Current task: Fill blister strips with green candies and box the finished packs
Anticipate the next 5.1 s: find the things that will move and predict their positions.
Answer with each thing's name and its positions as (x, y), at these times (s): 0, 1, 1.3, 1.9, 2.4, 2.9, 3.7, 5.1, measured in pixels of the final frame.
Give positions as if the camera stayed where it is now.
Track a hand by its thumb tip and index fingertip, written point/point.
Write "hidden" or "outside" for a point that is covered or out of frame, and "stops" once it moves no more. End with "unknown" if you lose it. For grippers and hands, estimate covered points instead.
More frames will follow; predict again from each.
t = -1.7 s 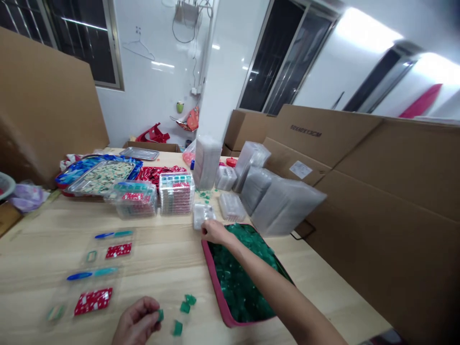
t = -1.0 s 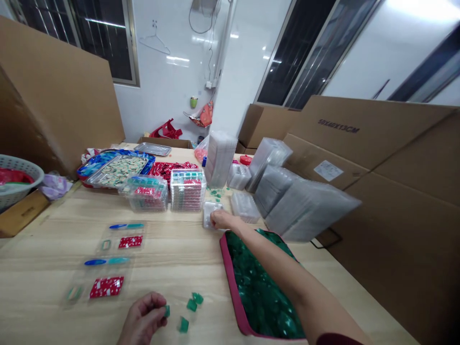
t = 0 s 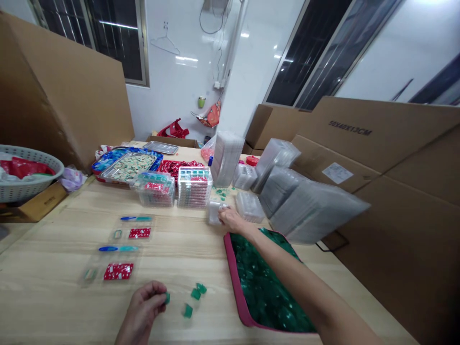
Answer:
green square candy: (167, 298) (150, 300) (151, 300) (153, 300) (138, 292) (158, 281) (175, 231) (172, 234)
clear plastic blister strip: (218, 212) (216, 216) (215, 216) (217, 209) (176, 249) (171, 265) stops
left hand: (170, 296)/(165, 291) (152, 298)/(148, 292) (152, 298)/(148, 292) (154, 299)/(150, 293) (138, 293)/(134, 284) (159, 285)/(157, 275) (176, 231)/(175, 233) (169, 236)/(176, 236)
right hand: (224, 223)/(222, 224) (216, 228)/(219, 226) (216, 229)/(219, 226) (226, 217)/(225, 219) (186, 267)/(181, 266) (160, 287)/(161, 279) (179, 233)/(175, 233) (179, 239)/(173, 238)

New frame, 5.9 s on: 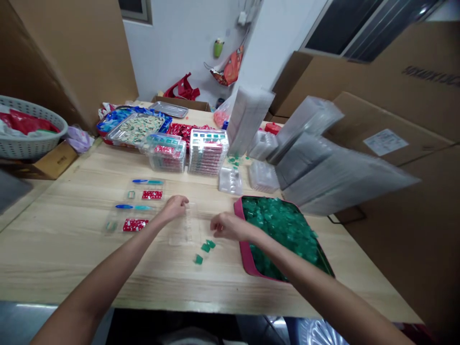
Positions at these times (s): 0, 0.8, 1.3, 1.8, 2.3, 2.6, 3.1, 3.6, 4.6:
green square candy: (211, 243) (199, 220) (187, 201) (188, 205) (188, 206) (189, 206) (185, 211) stops
green square candy: (206, 248) (206, 248) (206, 248) (206, 248) (206, 248) (206, 248) (206, 248) (190, 214) (187, 215)
left hand: (181, 208)/(189, 204) (199, 221)/(197, 212) (188, 199)/(184, 198) (188, 200)/(186, 203) (185, 203)/(188, 204) (187, 207)/(191, 207) (191, 222)/(194, 221) (192, 214)/(189, 211) (187, 213)/(187, 211)
right hand: (217, 234)/(214, 232) (200, 224)/(201, 216) (189, 201)/(191, 197) (192, 206)/(189, 203) (195, 206)/(189, 205) (201, 213)/(196, 214) (211, 253)/(203, 252) (189, 213)/(191, 212) (188, 212)/(191, 213)

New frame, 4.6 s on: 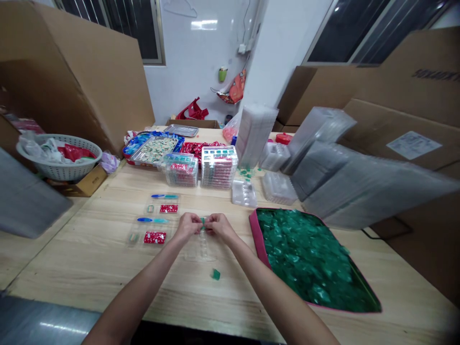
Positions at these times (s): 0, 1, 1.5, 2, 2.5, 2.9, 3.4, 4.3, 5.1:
green square candy: (216, 274) (216, 274) (211, 260) (204, 249) (203, 234) (203, 234) (204, 233) (205, 261) (205, 261)
left hand: (203, 225)/(202, 224) (198, 222)/(198, 233) (210, 266)/(211, 258) (203, 252)/(202, 248) (201, 236)/(203, 235) (204, 233)/(201, 230) (206, 231)/(202, 231) (190, 237)/(193, 238) (202, 287)/(201, 293)
right hand: (204, 225)/(206, 225) (223, 264)/(213, 262) (211, 267)/(210, 261) (205, 253)/(204, 250) (206, 235)/(204, 238) (205, 234)/(206, 234) (204, 232)/(207, 232) (210, 238)/(203, 241) (296, 249)/(289, 244)

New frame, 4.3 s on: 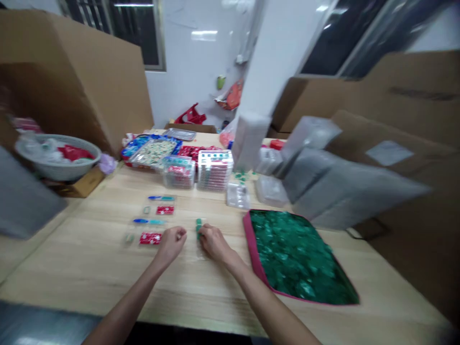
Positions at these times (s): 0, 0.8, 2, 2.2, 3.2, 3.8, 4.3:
green square candy: hidden hidden (199, 260) (195, 260) (195, 271) stops
green square candy: hidden hidden hidden hidden hidden (239, 272) (204, 275)
left hand: (181, 235)/(184, 237) (192, 284)/(191, 290) (199, 260)/(195, 256) (196, 257)/(195, 256) (194, 258)/(196, 267) (226, 284)/(229, 287) (203, 278)/(202, 278)
right hand: (201, 236)/(194, 239) (278, 245)/(272, 240) (201, 263)/(202, 255) (198, 259)/(199, 257) (271, 272)/(259, 264) (242, 277)/(243, 274) (207, 274)/(203, 268)

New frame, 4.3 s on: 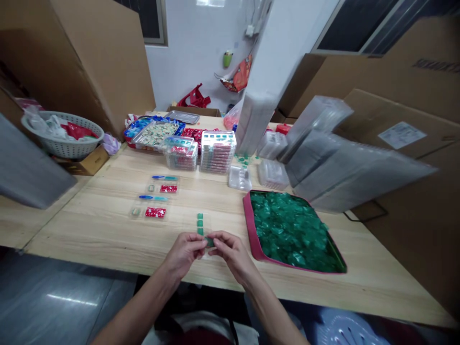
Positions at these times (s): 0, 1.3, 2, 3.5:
green square candy: (200, 217) (200, 217) (197, 242) (176, 180)
green square candy: (200, 223) (200, 223) (193, 250) (170, 180)
green square candy: (201, 231) (201, 231) (188, 258) (164, 180)
green square candy: (210, 241) (153, 180) stops
clear plastic blister strip: (200, 232) (200, 232) (187, 256) (164, 182)
left hand: (209, 243)/(208, 244) (201, 259)/(206, 250) unknown
right hand: (213, 240)/(209, 236) (219, 236)/(211, 234) (213, 243)/(206, 247) (187, 183)/(188, 184)

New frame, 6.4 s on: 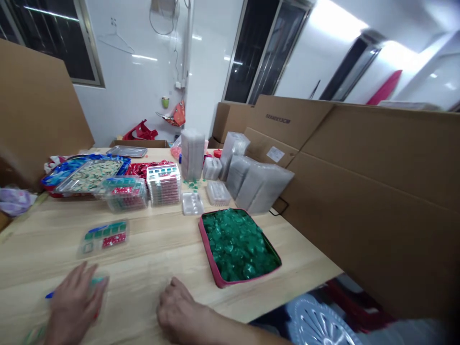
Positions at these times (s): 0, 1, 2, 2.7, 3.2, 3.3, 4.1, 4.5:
green square candy: hidden hidden hidden hidden (195, 261) (180, 271) (169, 274) (163, 276)
clear plastic blister strip: (160, 286) (165, 291) (164, 295) stops
left hand: (104, 284)/(102, 269) (187, 278)/(187, 267) (168, 310)/(173, 298) (170, 305)/(172, 295) (166, 304)/(171, 295) (163, 299)/(169, 290) (156, 308)/(161, 310) (152, 293)/(157, 297)
right hand: (165, 323)/(165, 317) (226, 238)/(220, 229) (171, 263)/(163, 263) (216, 248)/(209, 250) (199, 262)/(196, 260) (184, 271)/(180, 269) (168, 278)/(162, 285) (211, 265)/(205, 261)

